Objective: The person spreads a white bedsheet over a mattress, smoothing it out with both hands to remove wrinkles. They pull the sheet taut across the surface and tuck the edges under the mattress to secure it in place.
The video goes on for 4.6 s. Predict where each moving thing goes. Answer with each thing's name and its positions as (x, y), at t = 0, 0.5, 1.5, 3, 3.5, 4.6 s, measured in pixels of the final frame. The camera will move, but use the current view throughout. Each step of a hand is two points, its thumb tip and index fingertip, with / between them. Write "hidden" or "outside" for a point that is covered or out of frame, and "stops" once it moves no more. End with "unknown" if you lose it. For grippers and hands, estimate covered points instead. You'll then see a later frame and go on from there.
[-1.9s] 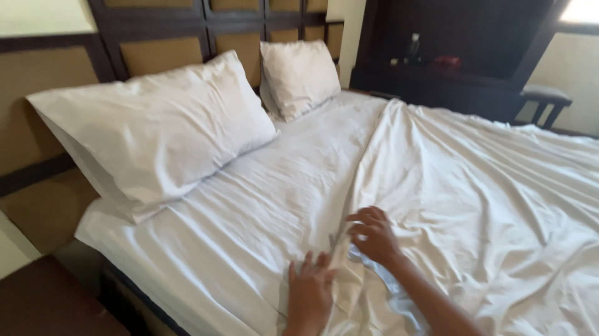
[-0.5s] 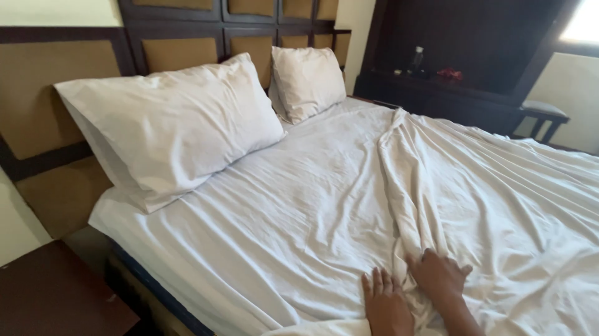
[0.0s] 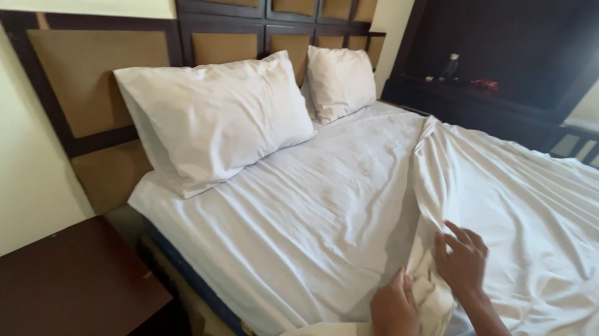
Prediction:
white flat bedsheet: (519, 229) (430, 211) (353, 187) (370, 190) (466, 226) (505, 267)
left hand: (406, 278)/(401, 269) (302, 267)/(291, 279) (208, 211)/(205, 226) (172, 244)/(154, 239) outside/(357, 302) outside
right hand: (439, 233)/(440, 233) (307, 190)/(308, 193) (285, 168)/(289, 175) (250, 194)/(253, 178) outside/(390, 321) outside

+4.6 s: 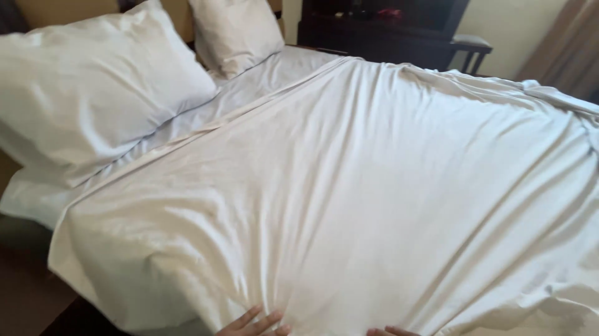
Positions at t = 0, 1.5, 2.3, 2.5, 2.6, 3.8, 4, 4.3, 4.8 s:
white flat bedsheet: (384, 177) (389, 149) (379, 137) (377, 137) (377, 138) (388, 128) stops
left hand: outside (416, 299)/(407, 274) (218, 198)/(204, 182) (223, 199)/(213, 182) (225, 202)/(219, 186) unknown
right hand: outside/(371, 333) (534, 285)/(536, 259) (288, 192)/(301, 172) (272, 201)/(278, 177) (270, 204)/(274, 180) unknown

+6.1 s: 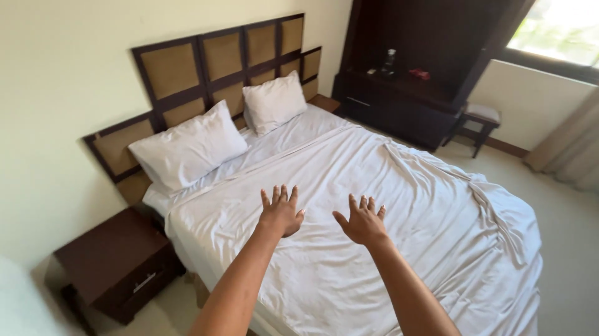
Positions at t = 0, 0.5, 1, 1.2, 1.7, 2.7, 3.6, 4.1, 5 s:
left hand: (302, 212)/(294, 186) (315, 247)/(297, 221) (337, 321)/(317, 289) outside/(336, 304) outside outside outside outside/(575, 296) (542, 256)/(519, 252)
right hand: (334, 213)/(354, 194) (349, 234)/(358, 204) (382, 328)/(374, 282) outside/(396, 303) outside/(413, 312) outside outside/(578, 296) (596, 286)/(572, 254) (553, 224)/(533, 201)

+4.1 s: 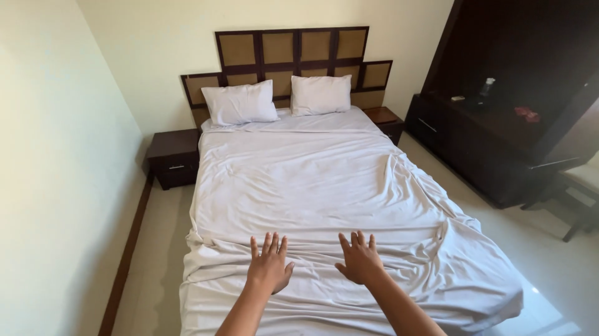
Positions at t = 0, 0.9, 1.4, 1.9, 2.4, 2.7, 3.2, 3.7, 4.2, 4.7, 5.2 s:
left hand: (292, 263)/(284, 236) (318, 222)/(300, 208) (340, 227)/(322, 214) (346, 257)/(326, 244) (399, 225)/(377, 210) (432, 231)/(410, 215) (437, 239)/(413, 224) (450, 231)/(426, 217) (477, 213)/(454, 200) (483, 199)/(461, 187) (480, 189)/(459, 177)
right hand: (337, 265)/(342, 234) (354, 209)/(357, 187) (374, 214)/(373, 191) (411, 239)/(406, 211) (442, 214)/(436, 189) (461, 214)/(453, 190) (471, 225)/(460, 201) (489, 221)/(479, 198) (503, 197)/(491, 177) (508, 192)/(496, 173) (507, 178)/(496, 160)

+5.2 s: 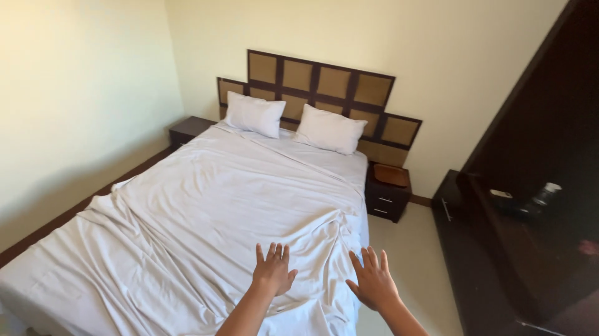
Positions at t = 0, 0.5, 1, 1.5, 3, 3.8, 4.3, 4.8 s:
left hand: (295, 271)/(285, 245) (337, 258)/(323, 235) (355, 264)/(338, 241) (363, 256)/(348, 234) (367, 202)/(359, 185) (383, 179)/(368, 169) (367, 154)/(354, 146) (357, 138)/(345, 131)
right hand: (347, 281)/(353, 252) (381, 258)/(383, 231) (406, 270)/(407, 242) (412, 261)/(411, 236) (405, 199)/(399, 183) (402, 175)/(396, 161) (396, 149)/(393, 139) (383, 135)/(379, 126)

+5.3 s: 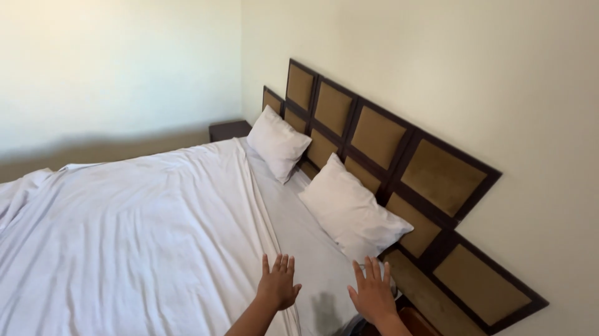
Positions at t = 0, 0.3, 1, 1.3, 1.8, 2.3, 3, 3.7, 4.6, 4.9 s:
white flat bedsheet: (117, 238) (117, 238) (117, 238) (117, 238) (233, 310) (232, 308) (249, 287) (261, 271) (256, 273) (254, 275)
left hand: (299, 284)/(290, 257) (301, 273)/(291, 252) (315, 284)/(308, 274) (315, 279)/(305, 267) (301, 279)/(288, 269) (298, 280)/(286, 270) (311, 269)/(298, 258) (321, 256)/(313, 246) (364, 290)/(352, 273) (366, 286)/(362, 274)
right hand: (349, 287)/(357, 262) (345, 276)/(350, 253) (336, 289)/(339, 272) (326, 292)/(325, 275) (314, 295)/(312, 286) (311, 292)/(310, 285) (325, 282)/(327, 282) (342, 245)/(344, 240) (359, 265)/(361, 266) (379, 266)/(381, 268)

